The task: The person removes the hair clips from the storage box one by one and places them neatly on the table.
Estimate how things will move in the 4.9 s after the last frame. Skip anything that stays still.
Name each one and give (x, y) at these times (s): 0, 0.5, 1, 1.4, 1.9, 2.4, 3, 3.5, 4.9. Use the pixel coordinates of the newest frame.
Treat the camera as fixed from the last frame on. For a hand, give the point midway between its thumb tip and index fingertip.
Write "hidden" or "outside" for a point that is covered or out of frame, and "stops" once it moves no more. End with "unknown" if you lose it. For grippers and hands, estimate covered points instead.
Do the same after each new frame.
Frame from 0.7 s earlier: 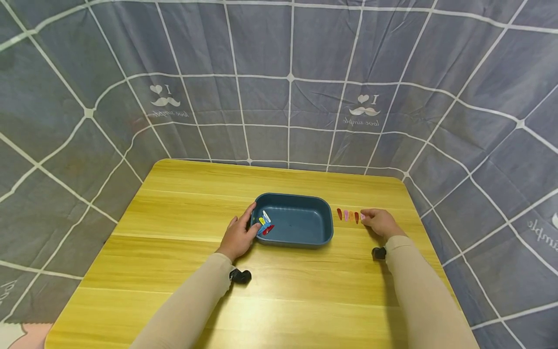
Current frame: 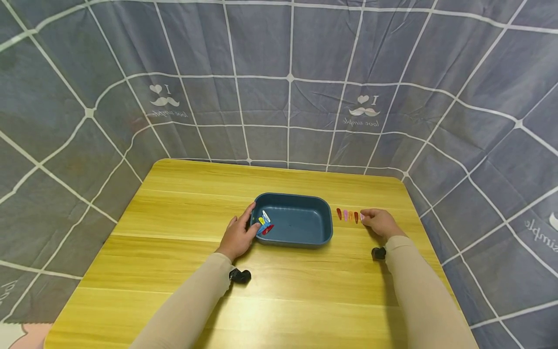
right hand: (360, 217) (360, 216) (360, 217) (360, 213) (331, 195) (292, 203) (269, 214) (262, 221) (263, 221)

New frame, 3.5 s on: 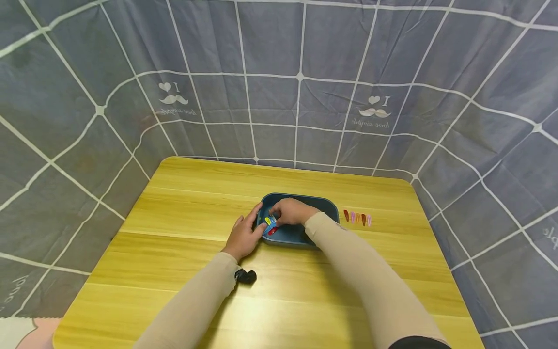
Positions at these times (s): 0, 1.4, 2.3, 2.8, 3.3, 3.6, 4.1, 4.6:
blue hair clip: (271, 226) (272, 221) (279, 208) (292, 201) (298, 195) (311, 189) (335, 183) (364, 190)
right hand: (269, 221) (270, 221) (275, 210) (287, 207) (294, 195) (307, 187) (331, 182) (359, 189)

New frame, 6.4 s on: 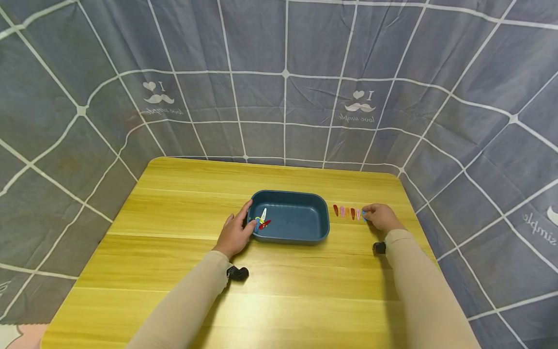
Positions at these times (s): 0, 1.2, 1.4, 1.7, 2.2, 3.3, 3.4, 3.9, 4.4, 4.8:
right hand: (362, 213) (362, 213) (362, 213) (362, 212) (359, 203) (298, 198) (295, 198) (288, 202) (284, 205) (282, 206)

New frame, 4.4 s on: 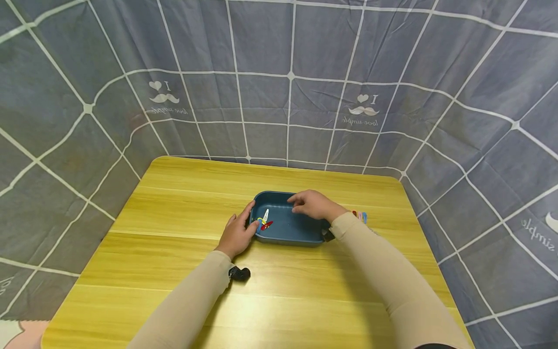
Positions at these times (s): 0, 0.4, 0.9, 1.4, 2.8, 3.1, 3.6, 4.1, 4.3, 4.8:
right hand: (287, 207) (285, 207) (282, 208) (280, 209) (272, 210) (266, 211) (261, 217) (259, 222) stops

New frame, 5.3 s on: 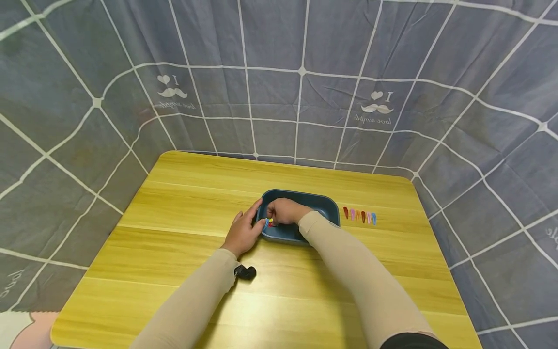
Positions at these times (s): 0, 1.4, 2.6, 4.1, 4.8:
red hair clip: (272, 223) (274, 212) (279, 206) (301, 190) (306, 188)
right hand: (269, 223) (272, 215) (277, 208) (296, 189) (301, 189)

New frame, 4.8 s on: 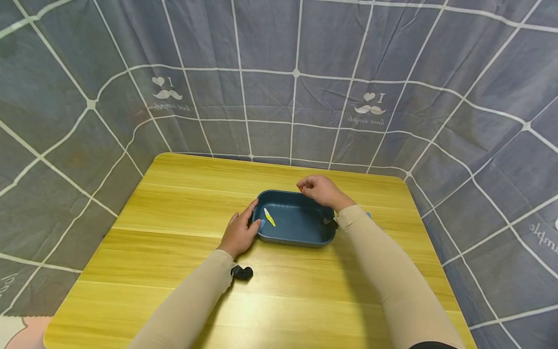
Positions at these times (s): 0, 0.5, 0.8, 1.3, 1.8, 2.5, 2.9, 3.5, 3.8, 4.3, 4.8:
red hair clip: (301, 188) (303, 189) (306, 188) (309, 188) (313, 189) (319, 192) (321, 193) (329, 191) (334, 194) (339, 196) (338, 197)
right hand: (297, 189) (298, 189) (301, 188) (305, 188) (309, 190) (315, 192) (318, 192) (326, 192) (331, 193) (337, 195) (335, 196)

